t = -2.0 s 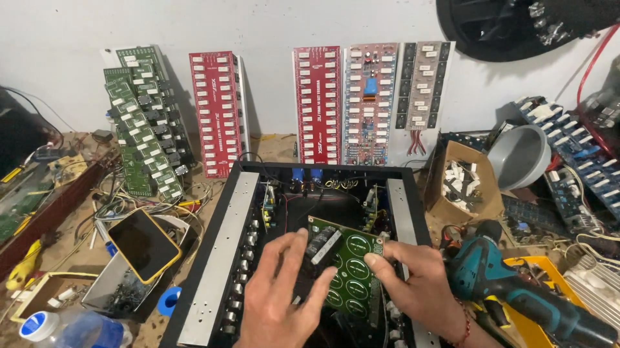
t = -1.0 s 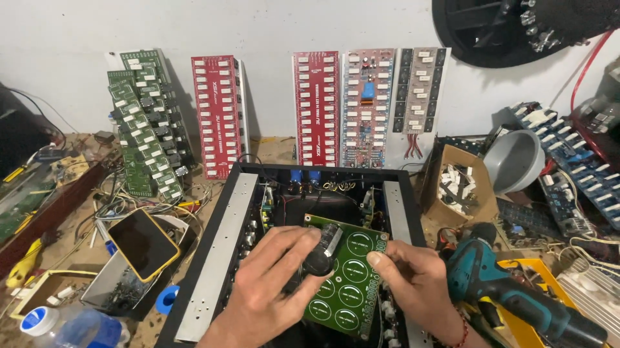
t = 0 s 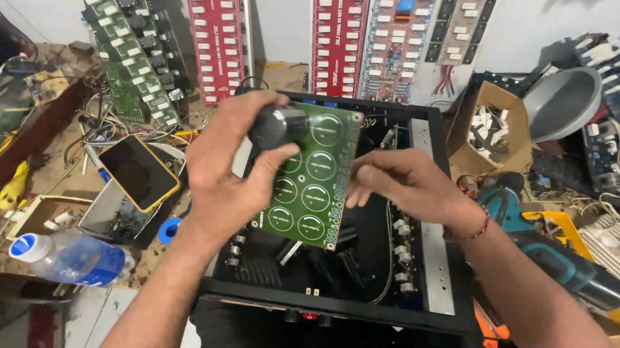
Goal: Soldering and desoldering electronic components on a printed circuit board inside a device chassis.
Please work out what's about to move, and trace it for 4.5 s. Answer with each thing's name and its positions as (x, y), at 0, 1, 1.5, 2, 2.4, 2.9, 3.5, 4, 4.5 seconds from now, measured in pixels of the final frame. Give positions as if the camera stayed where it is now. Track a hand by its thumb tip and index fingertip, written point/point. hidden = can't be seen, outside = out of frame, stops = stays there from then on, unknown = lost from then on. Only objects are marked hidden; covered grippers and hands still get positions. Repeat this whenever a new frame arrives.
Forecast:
green circuit board: (306, 174) (314, 182) (341, 184) (323, 179) (308, 178) (311, 181) (337, 204) (339, 205) (343, 204)
black cylindrical capacitor: (278, 127) (281, 154) (284, 167) (298, 163) (315, 189) (319, 198) (365, 235) (369, 237) (374, 238)
black cylindrical capacitor: hidden (387, 201) (430, 194) (425, 189) (397, 196) (398, 200) (393, 206) (386, 208) (388, 209)
left hand: (296, 141)/(278, 102) (315, 167)/(279, 137) (322, 184)/(281, 134) (336, 199)/(303, 185) (319, 208)/(322, 212) (321, 209)/(329, 206) (319, 219)/(339, 183) (332, 215)/(335, 187) (324, 219)/(334, 191)
right hand: (361, 174)/(338, 179) (353, 216)/(381, 221) (385, 213)/(399, 206) (389, 192)/(397, 182) (390, 208)/(402, 160) (400, 206)/(384, 183) (397, 207)/(395, 173) (395, 205)/(375, 186) (396, 202)/(381, 187)

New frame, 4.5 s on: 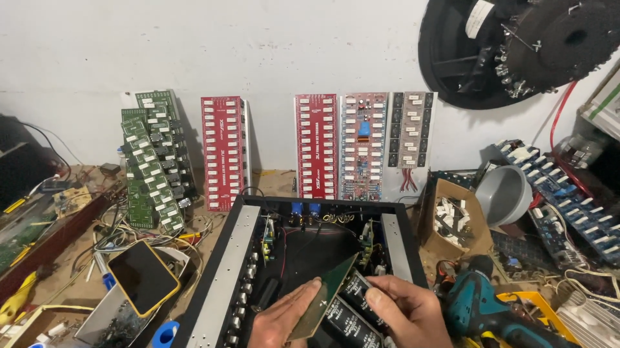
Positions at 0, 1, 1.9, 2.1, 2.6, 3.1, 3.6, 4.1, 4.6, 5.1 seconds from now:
green circuit board: (325, 295) (330, 310) (327, 276) (334, 244) (314, 253) (307, 259) (301, 239) (311, 249) (311, 256) (316, 252)
black cylindrical capacitor: (353, 325) (362, 337) hidden hidden hidden hidden (299, 280) (304, 278) (308, 278) (312, 274)
black cylindrical capacitor: (363, 297) (369, 308) hidden hidden hidden (300, 332) (300, 318) (328, 264) (336, 276) (340, 265)
left hand: (309, 310)/(316, 284) outside/(320, 284) (313, 256)/(337, 251) (269, 247)/(257, 197) (296, 279)/(299, 269) (285, 283)/(293, 272) (279, 255)/(282, 251) (291, 250)/(310, 246) (308, 275)/(313, 267) (313, 272)/(314, 261)
right hand: (369, 290)/(357, 277) (373, 296)/(361, 280) (363, 284)/(337, 264) (371, 268)/(350, 244) (326, 284)/(319, 273) (324, 294)/(326, 300) (327, 334)/(302, 313) (329, 286)/(337, 250) (334, 287)/(338, 269) (338, 283)/(344, 256)

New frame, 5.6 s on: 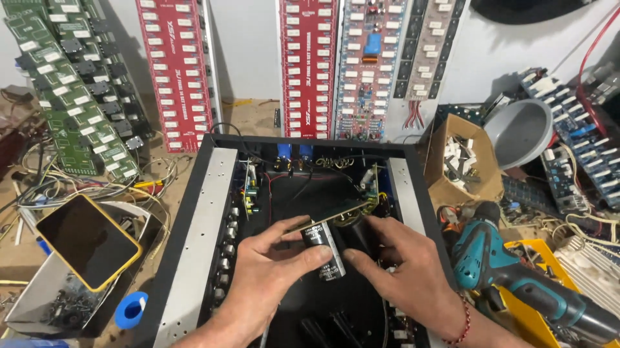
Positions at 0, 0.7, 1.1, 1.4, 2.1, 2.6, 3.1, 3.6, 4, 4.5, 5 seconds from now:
green circuit board: (329, 215) (325, 214) (329, 210) (326, 209) (326, 213) (326, 209) (329, 209) (337, 210) (337, 205) (330, 202) (332, 209)
black cylindrical capacitor: (324, 251) (321, 248) (324, 251) (324, 252) (321, 251) (323, 254) (322, 254) (324, 255) (327, 258) (314, 260) (315, 257)
black cylindrical capacitor: (356, 235) (356, 240) (354, 240) (352, 243) (351, 244) (351, 249) (353, 246) (356, 248) (357, 251) (353, 266) (353, 255)
left hand: (328, 253)/(314, 218) (323, 250)/(312, 218) (327, 255)/(309, 214) (328, 260)/(309, 213) (321, 254)/(316, 217) (323, 259)/(313, 214) (320, 255)/(316, 213) (323, 256)/(323, 215) (325, 259)/(319, 210) (319, 260)/(311, 209) (312, 260)/(316, 214)
right hand: (349, 252)/(358, 223) (368, 239)/(342, 221) (361, 243)/(342, 221) (362, 244)/(345, 220) (366, 244)/(349, 222) (366, 246)/(347, 225) (370, 243)/(355, 219) (374, 244)/(362, 221) (374, 244)/(361, 221) (369, 249)/(342, 218) (347, 234)/(331, 205)

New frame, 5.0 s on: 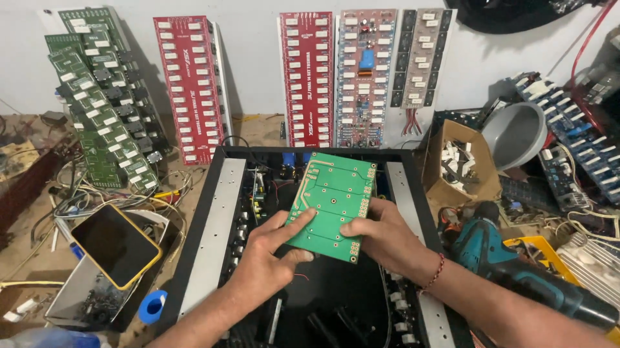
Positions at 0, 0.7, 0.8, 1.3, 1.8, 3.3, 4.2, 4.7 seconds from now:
green circuit board: (329, 206) (336, 199) (336, 199) (338, 203) (333, 199) (333, 204) (348, 230) (352, 229)
black cylindrical capacitor: (346, 243) (344, 229) (344, 230) (346, 239) (344, 242) hidden hidden hidden
left hand: (312, 253)/(314, 210) (315, 246)/(317, 207) (315, 246)/(317, 209) (321, 251)/(319, 208) (319, 252)/(314, 205) (314, 234)/(313, 244) (324, 258)/(325, 262) (320, 271)/(320, 261)
right hand: (342, 227)/(329, 203) (339, 244)/(343, 200) (338, 249)/(343, 205) (341, 252)/(352, 213) (337, 252)/(349, 214) (336, 231)/(327, 215) (354, 273)/(339, 263) (363, 262)/(351, 266)

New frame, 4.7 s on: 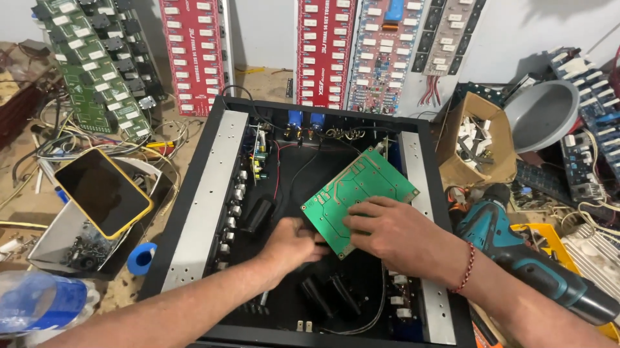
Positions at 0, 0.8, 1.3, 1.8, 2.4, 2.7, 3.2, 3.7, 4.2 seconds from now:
green circuit board: (358, 200) (339, 188) (327, 195) (330, 196) (337, 196) stops
blue solder wire spool: (142, 259) (142, 259) (142, 259) (142, 259) (142, 259) (142, 259) (142, 259) (86, 269) (289, 238)
left hand: (320, 241)/(320, 230) (326, 239)/(302, 221) (302, 227)/(304, 228) (305, 222)/(291, 224) (308, 227)/(300, 217) (265, 245)/(274, 231) (148, 279)/(141, 234) (98, 275)/(90, 240) (301, 251)/(299, 203)
right hand: (367, 236)/(354, 238) (337, 223)/(329, 217) (332, 233)/(322, 221) (337, 238)/(322, 223) (340, 234)/(324, 228) (343, 236)/(322, 225) stops

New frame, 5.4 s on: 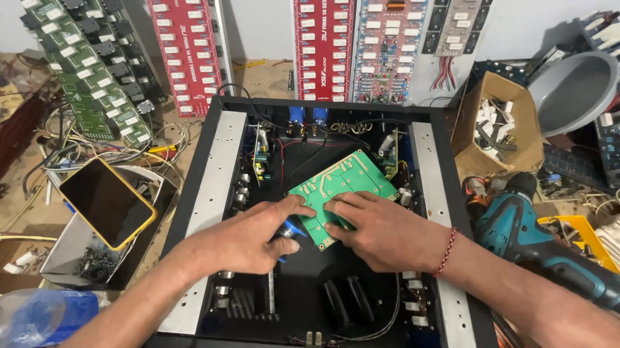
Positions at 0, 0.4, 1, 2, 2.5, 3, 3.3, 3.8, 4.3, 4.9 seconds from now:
green circuit board: (344, 197) (344, 197) (345, 197) (376, 184) (347, 191) (344, 193) stops
blue solder wire spool: (289, 237) (289, 233) (290, 236) (323, 213) (297, 222) stops
orange-handled soldering iron: hidden hidden hidden hidden hidden hidden (427, 227) (414, 227) (408, 230) (409, 233)
left hand: (294, 249)/(302, 209) (305, 238)/(310, 201) (304, 244)/(301, 215) (338, 216)/(337, 202) (310, 214)/(306, 209) (306, 218)/(294, 212) (307, 223)/(296, 214) stops
right hand: (349, 239)/(331, 232) (347, 243)/(334, 227) (352, 236)/(341, 222) unknown

